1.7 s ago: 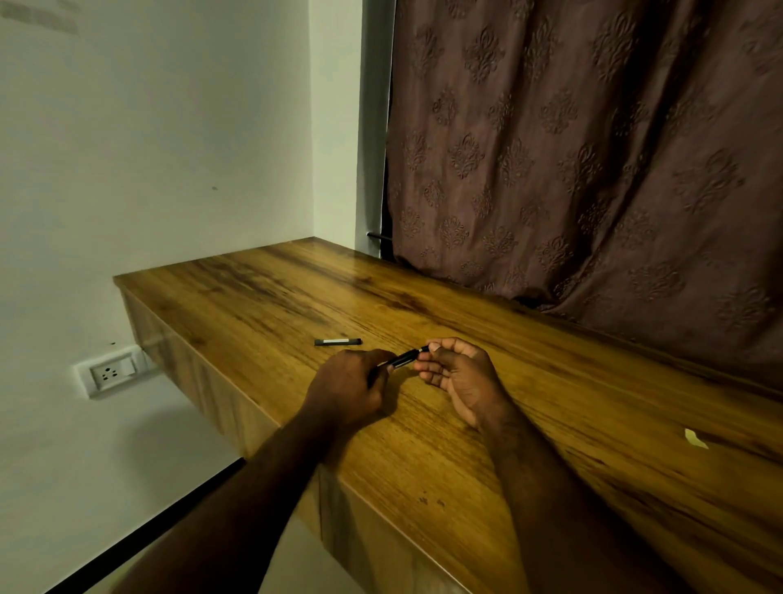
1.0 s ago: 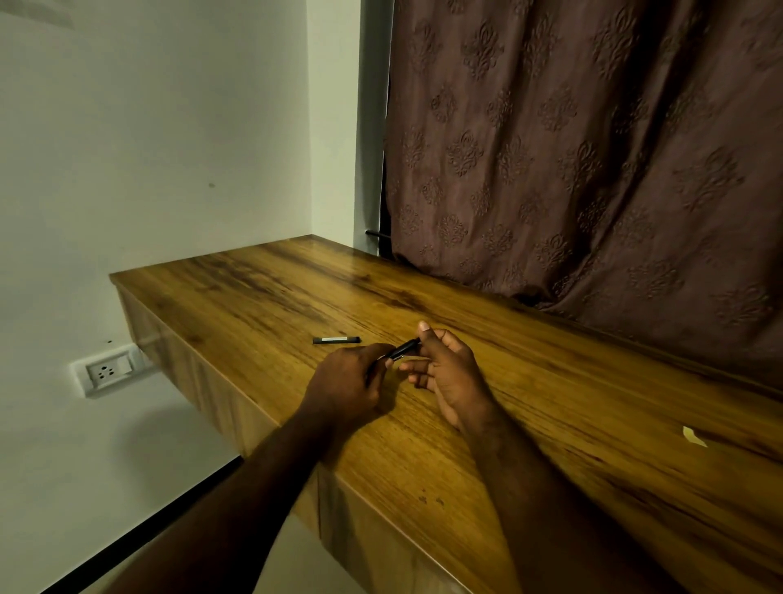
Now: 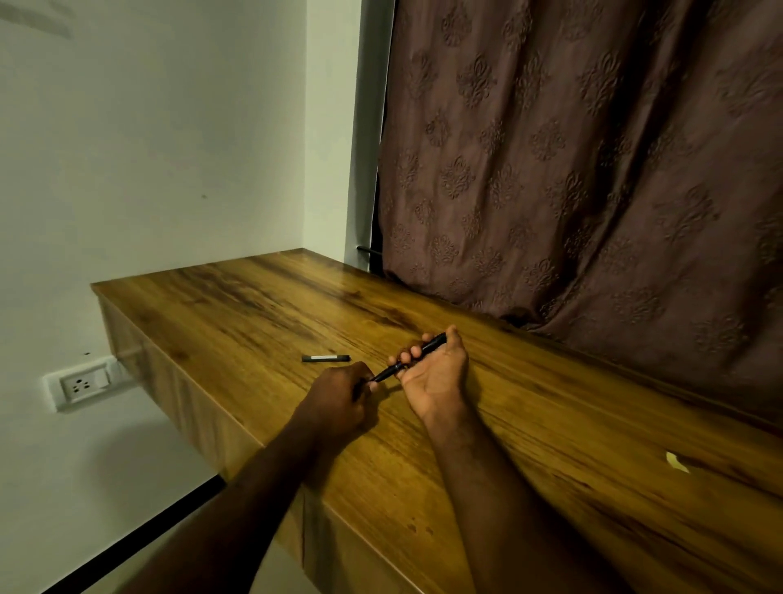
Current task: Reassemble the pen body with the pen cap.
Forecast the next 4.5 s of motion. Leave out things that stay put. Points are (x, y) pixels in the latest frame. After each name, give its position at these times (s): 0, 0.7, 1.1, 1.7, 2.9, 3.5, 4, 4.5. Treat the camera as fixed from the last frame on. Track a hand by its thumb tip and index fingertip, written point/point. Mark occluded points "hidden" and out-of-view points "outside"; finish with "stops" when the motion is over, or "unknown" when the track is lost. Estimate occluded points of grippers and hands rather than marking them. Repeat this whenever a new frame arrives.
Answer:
black pen: (410, 358) (426, 333) (422, 325) (431, 324) (433, 326) (434, 331) (436, 327) (441, 325)
left hand: (378, 379)/(372, 390) (336, 345)/(369, 362) (322, 338)/(364, 353) (321, 340)/(372, 357) (330, 340)/(379, 366) stops
right hand: (451, 326)/(423, 340) (472, 305)/(442, 320) (466, 293)/(436, 308) (468, 285)/(443, 308) (473, 288)/(447, 308) (472, 291)/(449, 312) (475, 287)/(450, 308) (484, 289)/(454, 308)

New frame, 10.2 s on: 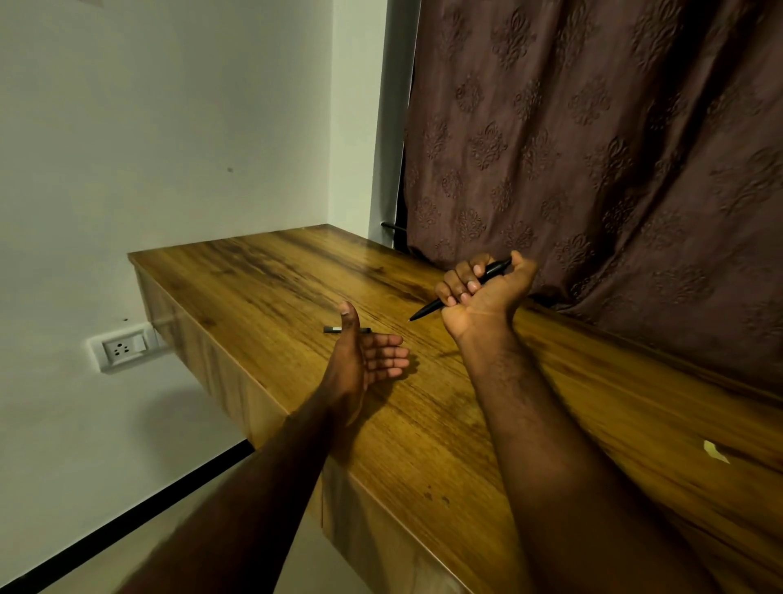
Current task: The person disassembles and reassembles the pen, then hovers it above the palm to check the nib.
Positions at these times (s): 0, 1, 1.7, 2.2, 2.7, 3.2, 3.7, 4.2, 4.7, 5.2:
black pen: (461, 290) (462, 292) (446, 257) (469, 259) (461, 258) (463, 265) (465, 267) (464, 267) (463, 263) (463, 257)
left hand: (348, 309)/(403, 343) (348, 309)/(402, 340) (409, 336)/(385, 298) (444, 358)/(407, 290) (428, 343)/(393, 287) (399, 314)/(394, 290) (430, 340)/(403, 291) stops
right hand: (508, 251)/(478, 273) (505, 248)/(476, 272) (460, 230)/(454, 231) (473, 239)/(506, 227) (459, 241)/(498, 204) (465, 245)/(507, 218) (471, 248)/(513, 228) (469, 247)/(508, 223) (469, 239)/(510, 214) (464, 233)/(505, 201)

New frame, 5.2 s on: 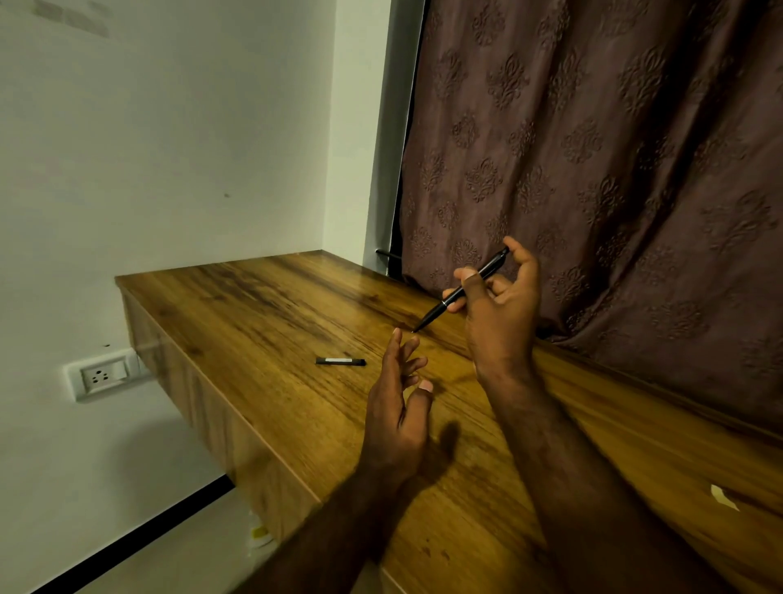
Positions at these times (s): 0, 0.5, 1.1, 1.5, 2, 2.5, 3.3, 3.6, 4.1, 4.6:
black pen: (462, 290) (464, 282) (465, 286) (463, 286) (466, 285) (468, 285) (478, 284) (474, 283) (467, 292) (467, 293)
left hand: (424, 380)/(400, 327) (426, 382)/(404, 328) (429, 386)/(407, 329) (430, 385)/(407, 329) (429, 386)/(409, 331) (429, 387)/(409, 332) (442, 387)/(401, 319) (445, 381)/(397, 316) stops
right hand: (464, 267)/(504, 236) (463, 259)/(503, 224) (467, 261)/(503, 227) (464, 260)/(497, 222) (469, 257)/(498, 220) (472, 258)/(500, 221) (492, 263)/(527, 241) (488, 263)/(521, 247) (486, 270)/(517, 255) (486, 272)/(516, 258)

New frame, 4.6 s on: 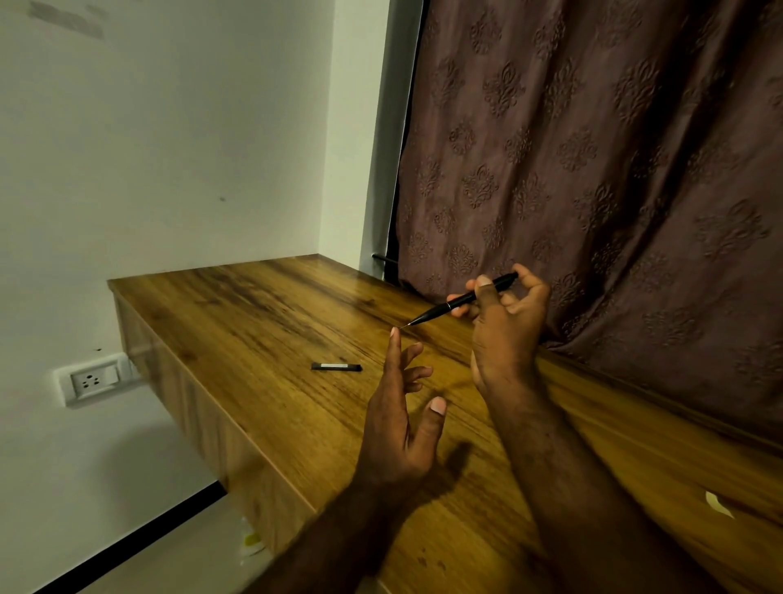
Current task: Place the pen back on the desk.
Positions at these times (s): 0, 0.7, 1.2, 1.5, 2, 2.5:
black pen: (464, 299) (456, 301) (415, 345) (366, 366) (347, 377) (348, 376)
left hand: (441, 388)/(396, 323) (443, 393)/(399, 327) (386, 363)/(384, 342) (329, 368)/(339, 366) (310, 373)/(309, 376) (309, 377)/(307, 377)
right hand: (483, 278)/(512, 264) (469, 278)/(504, 261) (431, 324)/(430, 317) (395, 372)/(388, 347) (366, 379)/(362, 371) (368, 376)/(362, 371)

